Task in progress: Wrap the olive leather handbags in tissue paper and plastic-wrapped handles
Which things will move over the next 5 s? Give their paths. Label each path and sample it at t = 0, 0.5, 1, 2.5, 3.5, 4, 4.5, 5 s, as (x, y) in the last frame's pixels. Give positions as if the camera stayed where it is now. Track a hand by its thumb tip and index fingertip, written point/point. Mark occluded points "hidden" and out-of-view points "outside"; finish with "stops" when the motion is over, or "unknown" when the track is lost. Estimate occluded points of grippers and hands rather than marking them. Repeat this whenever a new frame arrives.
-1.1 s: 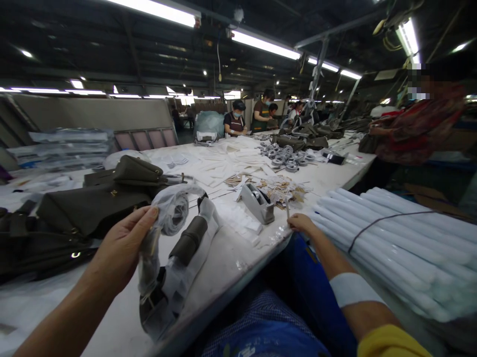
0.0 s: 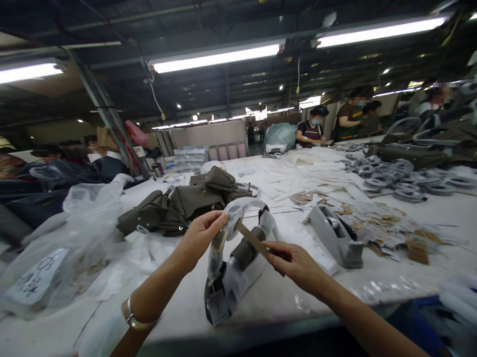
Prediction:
olive handbag wrapped in tissue with plastic-wrapped strap: (238, 261) (239, 264) (240, 261) (244, 265) (254, 262) (250, 255) stops
brown and white cardboard strip: (252, 239) (237, 220) (236, 219) (245, 230) (248, 231) (239, 226) stops
piece of clear tape: hidden hidden hidden hidden hidden hidden (352, 229) (330, 259)
left hand: (231, 215)/(235, 218) (242, 224)/(247, 220) (243, 228)/(248, 221) (241, 234)/(244, 222) (246, 243)/(244, 221) (246, 231)/(235, 214) stops
right hand: (264, 252)/(255, 244) (252, 239)/(240, 235) (246, 230)/(249, 240) (249, 233)/(246, 233) (251, 234)/(249, 235) (328, 226)/(328, 225) (355, 230)/(354, 232) (337, 251)/(334, 249)

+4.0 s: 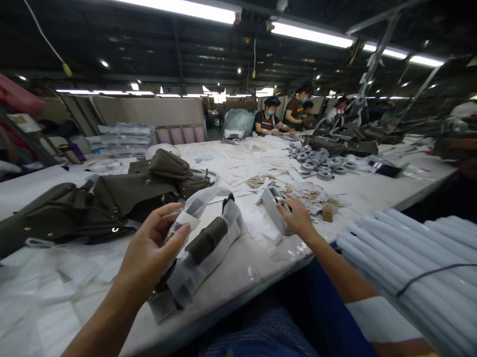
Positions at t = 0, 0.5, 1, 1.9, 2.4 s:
brown and white cardboard strip: (186, 220) (187, 216) (189, 216) (194, 223) (197, 225)
piece of clear tape: hidden (292, 206) (276, 233) (200, 226) (206, 226)
left hand: (193, 225)/(182, 206) (192, 221)/(183, 206) (192, 221)/(185, 206) (197, 229)/(191, 212) (200, 233)/(190, 212)
right hand: (276, 205)/(275, 205) (294, 206)/(293, 207) (281, 226)/(279, 224) (203, 225)/(216, 188) (216, 224)/(235, 190)

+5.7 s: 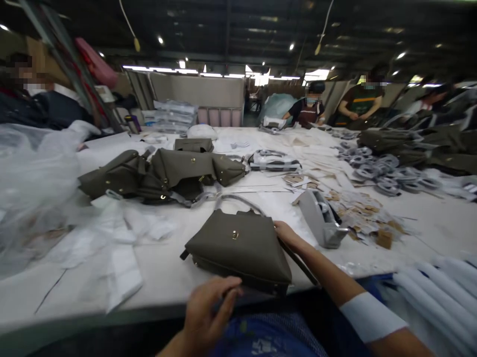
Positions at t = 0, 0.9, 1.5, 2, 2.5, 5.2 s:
left hand: (235, 297)/(244, 284) (223, 281)/(237, 252) (224, 270)/(237, 252) (235, 289)/(243, 260) (233, 286)/(240, 262) unknown
right hand: (264, 222)/(262, 224) (257, 277)/(243, 249) (251, 270)/(238, 249) (245, 275)/(237, 258) (167, 247)/(159, 245) (113, 190)/(126, 171)

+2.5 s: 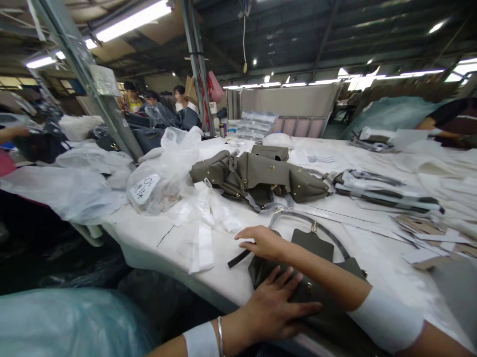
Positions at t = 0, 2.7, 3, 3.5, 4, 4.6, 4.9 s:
white tissue paper sheet: hidden (221, 154) (219, 152) (214, 140) (204, 212) (213, 217) (266, 216)
white tissue paper sheet: hidden hidden hidden (211, 154) (199, 220) (213, 223) (213, 223)
right hand: (239, 245)/(232, 239) (202, 179)/(212, 166) (205, 175)/(209, 169) (227, 160)/(221, 153) (241, 242)/(226, 229) (235, 213)/(232, 196) (324, 218)/(303, 205)

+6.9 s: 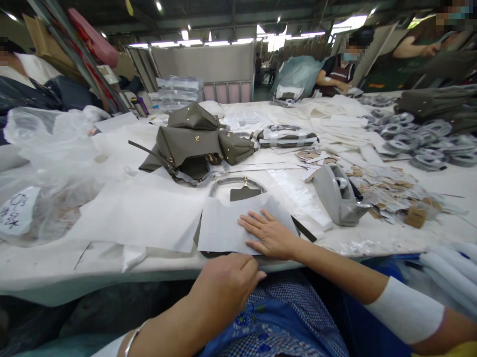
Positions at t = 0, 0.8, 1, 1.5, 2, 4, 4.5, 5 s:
left hand: (257, 267)/(253, 264) (241, 235)/(243, 216) (240, 236)/(244, 218) (239, 242)/(244, 223) (234, 237)/(240, 221) unknown

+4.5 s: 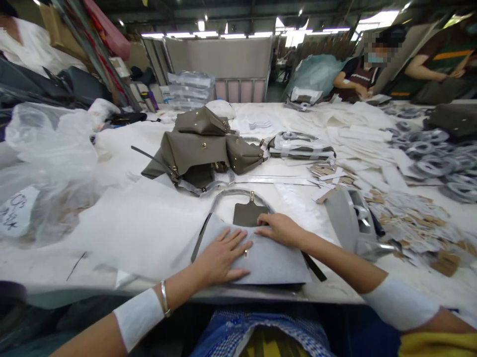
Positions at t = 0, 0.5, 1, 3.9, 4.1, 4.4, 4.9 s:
white tissue paper sheet: (252, 254) (251, 253) (244, 260) (245, 251) stops
white foam strip: hidden hidden hidden hidden (310, 155) (240, 215) (230, 250)
left hand: (248, 275)/(252, 244) (247, 276)/(252, 246) (243, 280)/(244, 256) unknown
right hand: (256, 229)/(258, 224) (249, 207)/(247, 196) (254, 254)/(237, 245) unknown

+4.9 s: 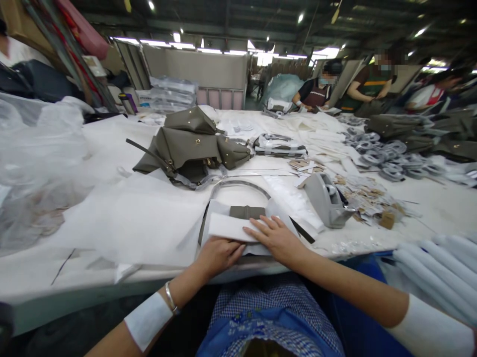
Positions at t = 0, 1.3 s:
left hand: (242, 247)/(242, 246) (244, 249)/(258, 233)
right hand: (266, 239)/(244, 229) outside

